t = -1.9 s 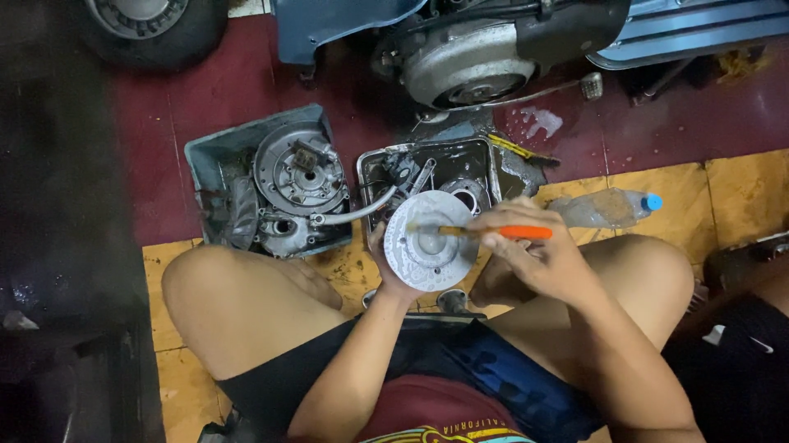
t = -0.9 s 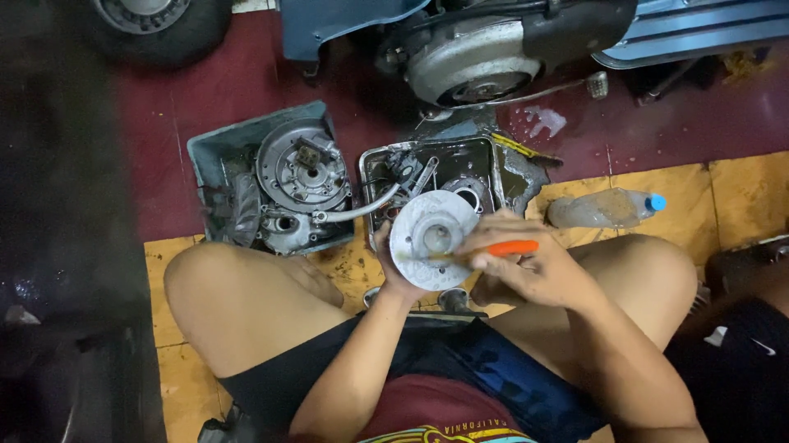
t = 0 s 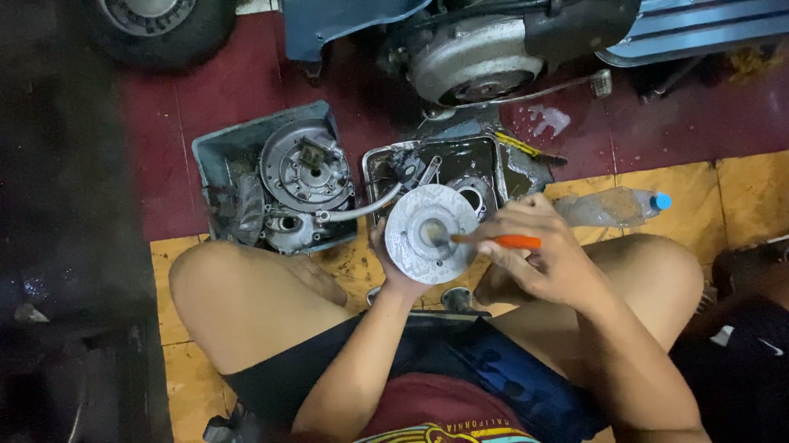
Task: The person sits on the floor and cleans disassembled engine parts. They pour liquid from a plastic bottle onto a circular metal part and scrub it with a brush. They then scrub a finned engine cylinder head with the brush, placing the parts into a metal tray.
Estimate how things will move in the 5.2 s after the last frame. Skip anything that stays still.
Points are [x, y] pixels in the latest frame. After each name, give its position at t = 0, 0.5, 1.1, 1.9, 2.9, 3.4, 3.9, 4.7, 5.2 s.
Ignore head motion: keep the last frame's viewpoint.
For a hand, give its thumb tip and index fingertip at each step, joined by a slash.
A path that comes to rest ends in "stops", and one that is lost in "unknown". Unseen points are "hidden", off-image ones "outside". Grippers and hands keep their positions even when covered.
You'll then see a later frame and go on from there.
finned metal cylinder head: [432, 234] [433, 234] [425, 231] [420, 225] [476, 210] [455, 213] [447, 217] [436, 224] [437, 228]
orange-handled brush: [486, 240] [490, 232] [501, 245] [478, 200] [532, 190] [506, 183] [494, 183] [528, 213] [516, 207]
left hand: [383, 219]/[427, 202] [379, 219]/[421, 200] [374, 218]/[413, 198] [388, 203]/[418, 191] [431, 194]/[453, 189] [428, 206]/[435, 197] [425, 210]/[434, 200] [404, 215]/[417, 208] [409, 218]/[414, 211]
right hand: [479, 249]/[470, 237] [482, 239]/[468, 233] [496, 248]/[478, 250] [432, 255]/[453, 225] [517, 198]/[519, 189] [492, 194]/[492, 179] [476, 193]/[476, 182] [513, 205]/[516, 206] [502, 196]/[505, 210]

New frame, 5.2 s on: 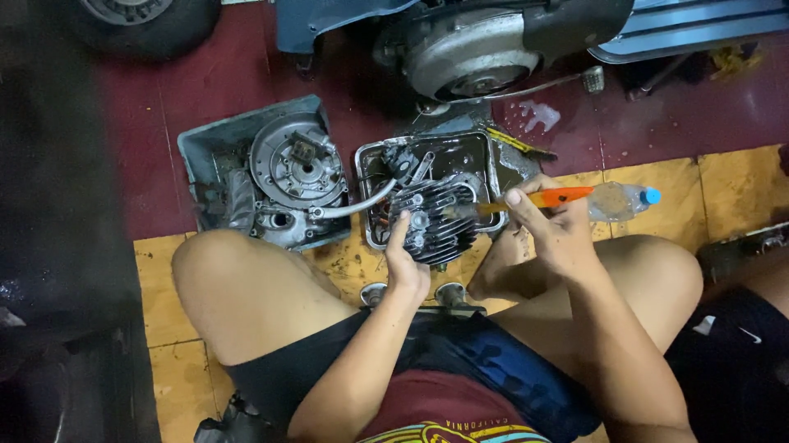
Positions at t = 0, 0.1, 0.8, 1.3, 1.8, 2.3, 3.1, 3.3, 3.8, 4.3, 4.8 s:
finned metal cylinder head: [435, 223] [435, 222] [447, 216] [453, 210] [448, 209] [436, 212] [433, 216] [431, 216] [435, 216] [433, 217] [430, 220]
orange-handled brush: [518, 202] [517, 195] [561, 189] [564, 218] [527, 228] [510, 214] [512, 200] [507, 200] [511, 205] [524, 209] [510, 225]
left hand: [407, 212]/[412, 206] [406, 213]/[414, 205] [409, 208]/[434, 202] [420, 215]/[435, 204] [420, 213]/[433, 207] [420, 217]/[423, 214] [424, 212]/[415, 217] [422, 220]/[415, 224] [422, 216]/[422, 216] [415, 220]/[418, 216] [417, 227]/[410, 226]
right hand: [503, 191]/[506, 205] [512, 185]/[512, 197] [575, 166]/[567, 182] [555, 204]/[556, 216] [512, 218]/[508, 229] [493, 212]/[497, 212] [482, 200]/[488, 198] [488, 199]/[489, 199] [494, 208]/[501, 199] [511, 216]/[516, 209] [499, 228]/[503, 222]

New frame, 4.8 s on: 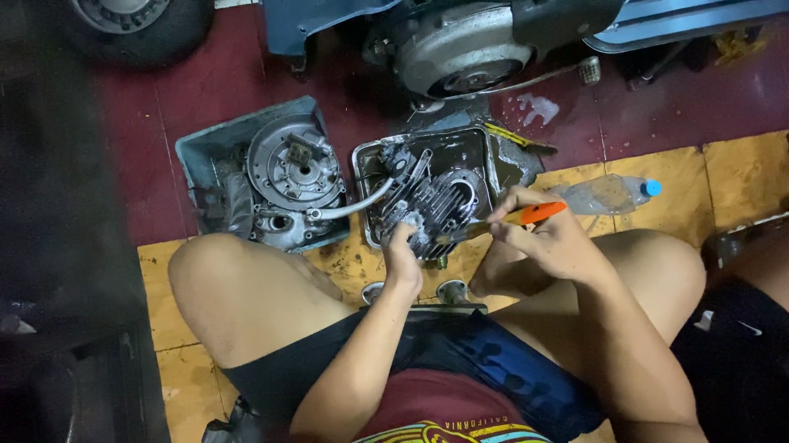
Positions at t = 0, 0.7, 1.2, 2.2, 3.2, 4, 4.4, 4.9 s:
finned metal cylinder head: [427, 219] [422, 218] [425, 217] [433, 220] [434, 217] [445, 225] [442, 224] [436, 222]
orange-handled brush: [503, 223] [495, 220] [506, 206] [516, 188] [531, 179] [529, 191] [521, 205] [498, 227]
left hand: [414, 226]/[407, 226] [415, 219]/[394, 222] [420, 217]/[387, 224] [423, 228]/[409, 226] [435, 237]/[428, 240] [437, 250]/[434, 235] [439, 244]/[431, 227] [437, 237]/[427, 217]
right hand: [492, 226]/[496, 220] [486, 222]/[488, 225] [497, 212]/[498, 212] [509, 183]/[506, 196] [521, 169]/[517, 180] [524, 179]/[517, 190] [507, 196]/[505, 199] [483, 227]/[483, 219]

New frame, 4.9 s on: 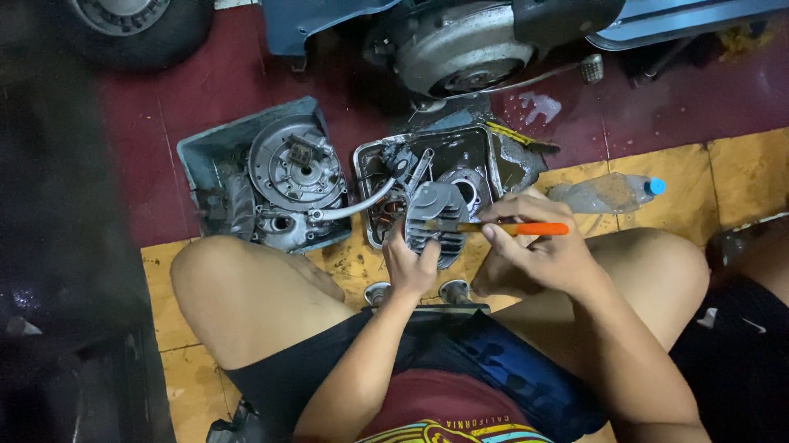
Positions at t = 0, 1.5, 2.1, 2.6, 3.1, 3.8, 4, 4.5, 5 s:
orange-handled brush: [498, 228] [520, 211] [509, 227] [495, 246] [494, 226] [487, 230] [489, 236] [469, 250] [453, 256]
right hand: [483, 228]/[483, 220] [504, 210]/[507, 217] [489, 224]/[497, 234] [480, 242]/[489, 254] [481, 225]/[489, 235] [475, 223]/[479, 235] [475, 230]/[475, 242] [457, 246]/[457, 250] [440, 257]/[444, 255]

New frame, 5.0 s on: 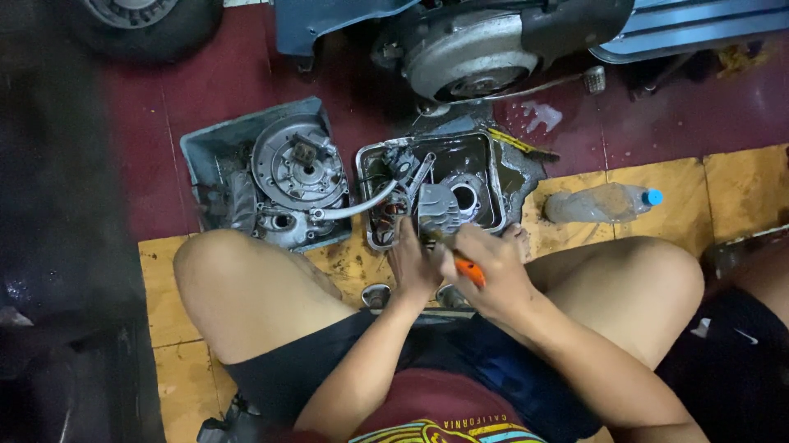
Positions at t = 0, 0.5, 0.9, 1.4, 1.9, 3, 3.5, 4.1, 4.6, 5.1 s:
orange-handled brush: [456, 257] [458, 257] [465, 245] [481, 245] [476, 245] [480, 239] [479, 236] [481, 239] [463, 249] [469, 245]
right hand: [443, 258]/[447, 256] [444, 254]/[448, 257] [454, 246]/[459, 247] [458, 235]/[465, 246] [462, 236]/[466, 243] [467, 232]/[470, 238] [465, 234]/[469, 240] [467, 232]/[470, 242] [450, 241]/[455, 252] [459, 240]/[463, 250]

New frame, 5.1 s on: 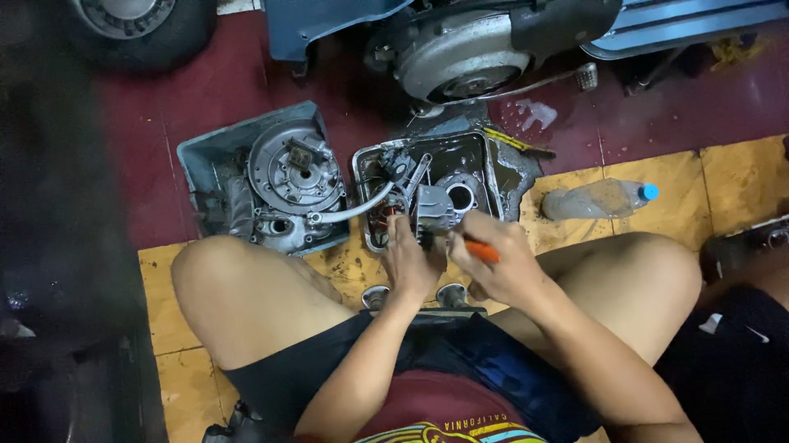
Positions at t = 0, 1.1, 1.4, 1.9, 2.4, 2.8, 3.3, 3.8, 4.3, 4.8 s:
orange-handled brush: [464, 244] [543, 229] [529, 234] [523, 229] [522, 233] [483, 245] [475, 251] [485, 244] [494, 233] [490, 232]
left hand: [437, 241]/[415, 225] [433, 257]/[432, 226] [431, 254]/[421, 227] [424, 256]/[417, 226] [428, 253]/[423, 229] [420, 249]/[409, 221] [428, 245]/[409, 220] [437, 244]/[420, 212] [433, 245]/[418, 219] [431, 244]/[416, 225]
right hand: [454, 239]/[458, 249] [518, 223]/[526, 233] [506, 226]/[516, 242] [502, 218]/[509, 232] [504, 225]/[508, 237] [470, 245]/[475, 252] [460, 260]/[474, 261] [468, 243]/[472, 252] [485, 231]/[493, 242] [479, 229]/[489, 238]

